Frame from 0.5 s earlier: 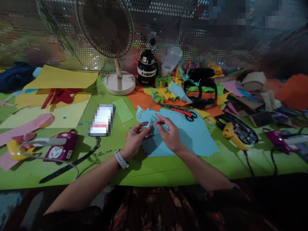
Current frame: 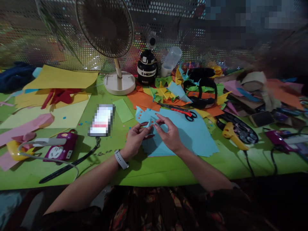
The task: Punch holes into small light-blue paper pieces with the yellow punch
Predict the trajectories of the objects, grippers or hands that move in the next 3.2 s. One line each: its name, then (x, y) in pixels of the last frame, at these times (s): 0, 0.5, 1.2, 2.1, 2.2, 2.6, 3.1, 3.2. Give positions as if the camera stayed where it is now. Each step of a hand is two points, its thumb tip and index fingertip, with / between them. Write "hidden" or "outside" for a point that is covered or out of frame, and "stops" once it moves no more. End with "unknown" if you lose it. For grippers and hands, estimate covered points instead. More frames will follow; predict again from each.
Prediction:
left hand: (151, 128)/(149, 124) (151, 128)/(149, 124) (152, 128)/(149, 124) (152, 128)/(150, 124) (150, 128)/(150, 124) (150, 126)/(150, 125) (148, 124)/(150, 128) (154, 130)/(153, 131)

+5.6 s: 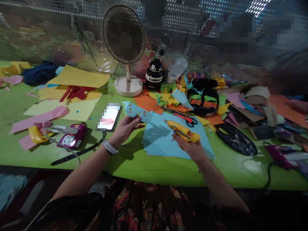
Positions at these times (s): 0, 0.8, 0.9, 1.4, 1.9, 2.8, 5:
light-blue paper butterfly with orange dots: (138, 114) (142, 116) (142, 116) (142, 116) (142, 116) (142, 116) (126, 105)
yellow hot glue gun: (184, 132) (170, 132) (170, 133) (170, 133) (171, 133) (169, 135) (215, 144)
left hand: (141, 119)/(139, 119) (144, 122)/(143, 122) (144, 122)/(143, 122) (144, 123)/(144, 122) (145, 123)/(144, 123) (146, 124)/(145, 122) (129, 111)/(128, 110)
right hand: (174, 136)/(174, 136) (159, 136)/(158, 133) (159, 136)/(158, 132) (159, 137)/(159, 132) (159, 137)/(159, 132) (162, 139)/(166, 140) (215, 128)/(216, 122)

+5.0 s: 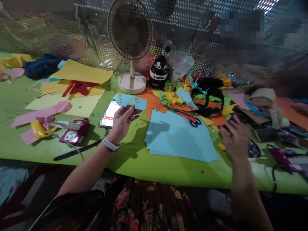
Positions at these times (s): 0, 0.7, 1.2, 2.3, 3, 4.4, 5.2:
light-blue paper butterfly with orange dots: (131, 102) (129, 101) (131, 103) (143, 113) stops
left hand: (134, 107)/(132, 107) (133, 107)/(132, 107) (135, 109)/(134, 108) (148, 118)/(146, 119) stops
right hand: (220, 128)/(221, 122) (143, 132)/(142, 119) (147, 124)/(147, 117) unknown

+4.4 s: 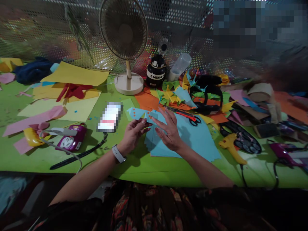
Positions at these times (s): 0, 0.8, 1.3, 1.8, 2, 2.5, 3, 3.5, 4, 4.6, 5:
light-blue paper butterfly with orange dots: (143, 116) (144, 116) (144, 116) (147, 116) (147, 116) (148, 117) (148, 117) (148, 119) stops
left hand: (147, 122)/(145, 122) (146, 121)/(144, 121) (147, 122)/(145, 121) (149, 124)/(148, 124) (150, 125)/(148, 124) (151, 125)/(149, 125) (151, 126)/(150, 125) (153, 127)/(152, 126) (153, 127)/(146, 123) (147, 122)/(144, 115) (149, 123)/(143, 110)
right hand: (156, 129)/(151, 118) (156, 129)/(151, 119) (156, 130)/(150, 121) (158, 124)/(156, 115) (158, 124)/(155, 116) (158, 124)/(155, 116) (159, 123)/(155, 115) (166, 116)/(154, 114) (157, 123)/(157, 115) (155, 125)/(153, 119) (156, 123)/(155, 116)

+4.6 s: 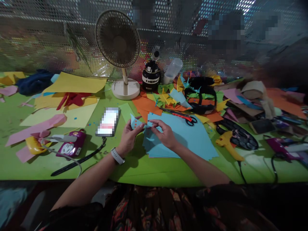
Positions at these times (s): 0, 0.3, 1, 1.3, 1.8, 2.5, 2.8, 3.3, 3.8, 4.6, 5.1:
light-blue paper butterfly with orange dots: (144, 124) (144, 123) (155, 123) (176, 98) (194, 72) stops
light-blue paper sheet: (180, 136) (180, 136) (180, 136) (180, 136) (180, 136) (180, 136) (180, 140) (184, 139) (187, 136) (200, 118) (188, 132)
left hand: (143, 125)/(140, 118) (145, 126)/(140, 114) (144, 124)/(144, 125) (137, 119)/(139, 127) (135, 118)/(137, 128) (114, 108)/(120, 119) (112, 107)/(115, 109) (133, 113)/(136, 121) (154, 146)/(161, 145) (162, 125)/(165, 120) (164, 153)/(166, 143)
right hand: (151, 127)/(149, 121) (153, 125)/(151, 119) (164, 122)/(162, 118) (187, 94)/(185, 94) (184, 100)/(182, 110) (176, 142)/(178, 147) (174, 152)/(169, 142) (180, 149)/(172, 147) (190, 145)/(184, 142) (198, 120)/(191, 114) (183, 146)/(179, 145)

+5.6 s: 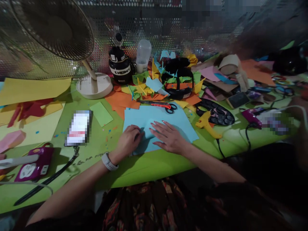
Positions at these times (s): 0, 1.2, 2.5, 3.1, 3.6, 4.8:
light-blue paper sheet: (155, 130) (150, 126) (151, 124) (151, 124) stops
left hand: (143, 133)/(140, 137) (144, 149)/(146, 134) stops
right hand: (155, 143)/(149, 131) (149, 147)/(146, 129) (150, 146)/(146, 128) (150, 147)/(146, 129) (150, 146)/(146, 129) (155, 150)/(152, 128)

